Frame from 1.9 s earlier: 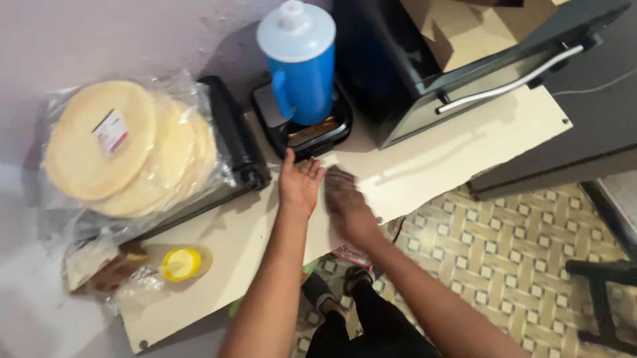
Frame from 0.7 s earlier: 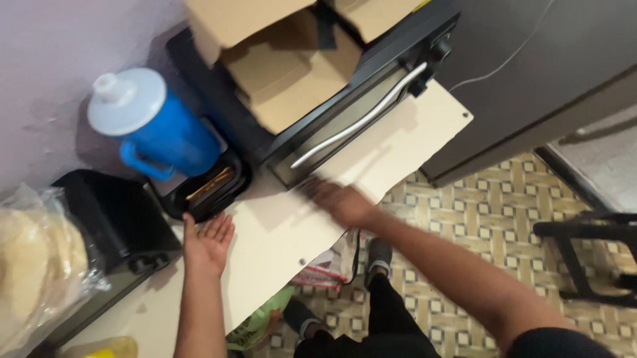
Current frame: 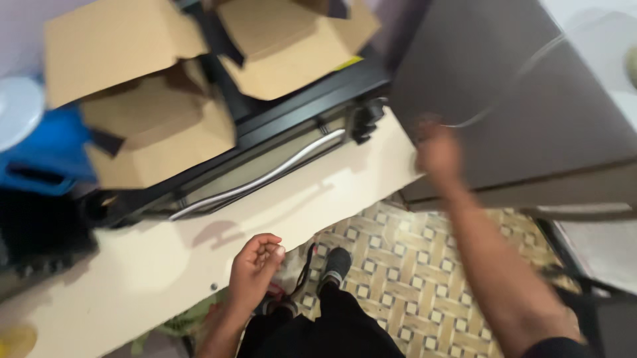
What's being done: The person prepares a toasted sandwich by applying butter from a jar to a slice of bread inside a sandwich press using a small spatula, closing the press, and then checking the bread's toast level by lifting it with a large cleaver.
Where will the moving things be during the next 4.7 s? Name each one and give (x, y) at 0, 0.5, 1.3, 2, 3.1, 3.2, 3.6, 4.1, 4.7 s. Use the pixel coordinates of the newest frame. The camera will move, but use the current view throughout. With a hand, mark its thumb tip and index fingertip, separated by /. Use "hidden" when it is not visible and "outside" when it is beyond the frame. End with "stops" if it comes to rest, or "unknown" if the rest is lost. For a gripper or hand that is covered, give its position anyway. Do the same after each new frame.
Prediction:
brown striped cloth: (428, 129) (265, 207) (4, 321) (164, 353) outside outside outside stops
yellow squeeze bottle: (15, 342) (15, 342) outside outside hidden hidden hidden hidden hidden
left hand: (280, 250)/(279, 242) outside outside outside outside outside outside outside outside
right hand: (414, 149)/(411, 131) (258, 242)/(246, 230) outside outside outside outside outside outside outside

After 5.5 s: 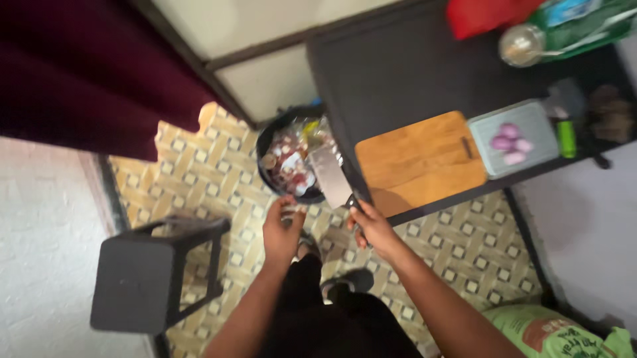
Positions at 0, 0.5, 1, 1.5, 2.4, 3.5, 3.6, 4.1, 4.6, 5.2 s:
large cleaver with black handle: (332, 179) (530, 212) outside outside outside outside outside hidden outside outside
left hand: (304, 208)/(293, 197) (374, 158)/(366, 161) outside outside outside outside outside outside outside outside
right hand: (354, 211)/(351, 206) (511, 272)/(495, 256) outside outside outside unknown

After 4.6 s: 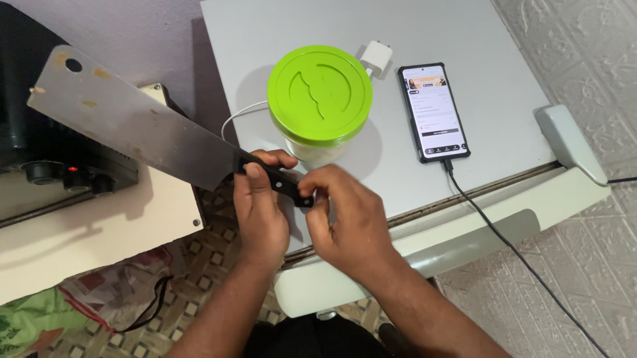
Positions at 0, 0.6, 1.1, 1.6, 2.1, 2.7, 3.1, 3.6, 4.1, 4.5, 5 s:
large cleaver with black handle: (149, 127) (144, 148) (82, 236) (92, 275) (195, 223) (65, 186) (48, 169) (81, 175) outside (18, 203) (47, 285)
oven door with silver handle: outside outside outside outside outside (49, 250) (61, 252) (59, 254) (62, 254) (36, 252) outside
left hand: (251, 168)/(276, 163) (236, 201)/(265, 180) outside/(19, 264) outside outside (5, 311)/(26, 306) (20, 311)/(39, 306) (19, 313)/(35, 309) (21, 313)/(36, 308) outside/(9, 306) outside
right hand: (319, 203)/(306, 188) (253, 253)/(253, 193) (134, 309)/(140, 262) outside/(134, 318) (226, 297)/(242, 255) (95, 231)/(113, 200) (80, 214)/(97, 183) (110, 220)/(127, 187) (5, 228)/(15, 196) (56, 246)/(72, 215) outside/(98, 332)

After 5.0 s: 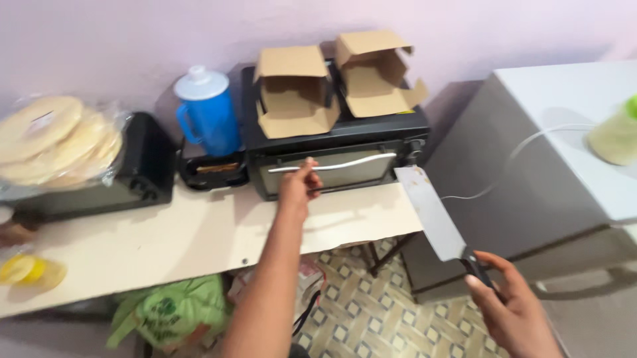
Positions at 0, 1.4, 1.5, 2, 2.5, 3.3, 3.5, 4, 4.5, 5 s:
large cleaver with black handle: (435, 219) (489, 162) (504, 154) (439, 163) (222, 308) outside outside outside outside outside
open cardboard takeaway box: (295, 94) (305, 83) (305, 94) stops
left hand: (310, 162)/(316, 169) (346, 118)/(335, 101) (361, 150)/(351, 143) (366, 254)/(353, 250) (238, 357)/(227, 355) outside outside outside outside outside
right hand: (471, 283)/(477, 261) (540, 208)/(530, 191) (544, 200)/(531, 187) (484, 215)/(465, 198) (288, 343)/(276, 319) outside outside outside outside outside

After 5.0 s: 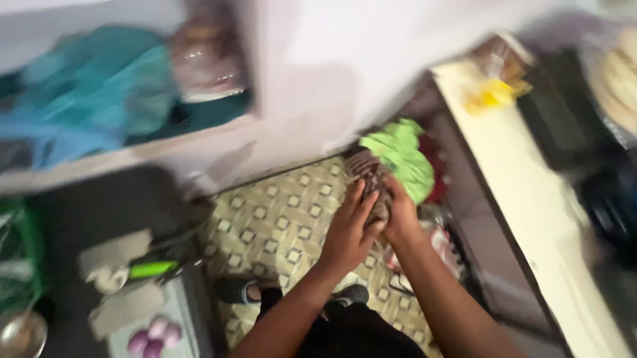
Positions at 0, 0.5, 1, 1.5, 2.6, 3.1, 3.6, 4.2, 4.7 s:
brown striped cloth: (370, 181) (581, 216) (564, 251) outside outside outside (505, 153) (514, 155) (301, 171)
left hand: (375, 222)/(365, 191) (559, 251)/(561, 222) (571, 264)/(575, 241) (584, 319)/(588, 307) outside (569, 312)/(563, 302) (473, 132)/(464, 113) (490, 114)/(479, 102) (348, 223)/(336, 205)
right hand: (388, 179)/(376, 173) (562, 224)/(580, 211) (553, 268)/(557, 257) outside outside outside (493, 170)/(499, 157) (516, 160)/(521, 149) (301, 164)/(288, 155)

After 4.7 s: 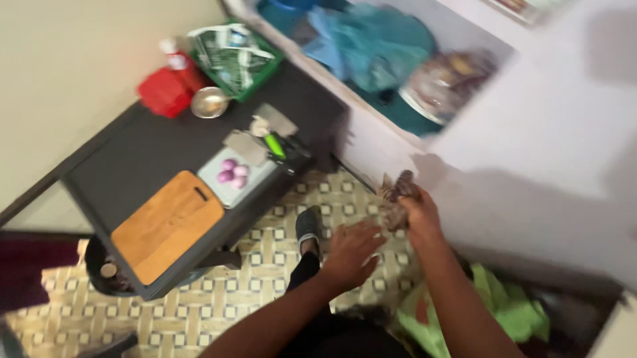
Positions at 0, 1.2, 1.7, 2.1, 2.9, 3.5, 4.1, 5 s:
brown striped cloth: (397, 199) outside hidden hidden hidden hidden hidden hidden
left hand: (375, 260)/(384, 239) outside unknown
right hand: (403, 197)/(405, 184) outside unknown

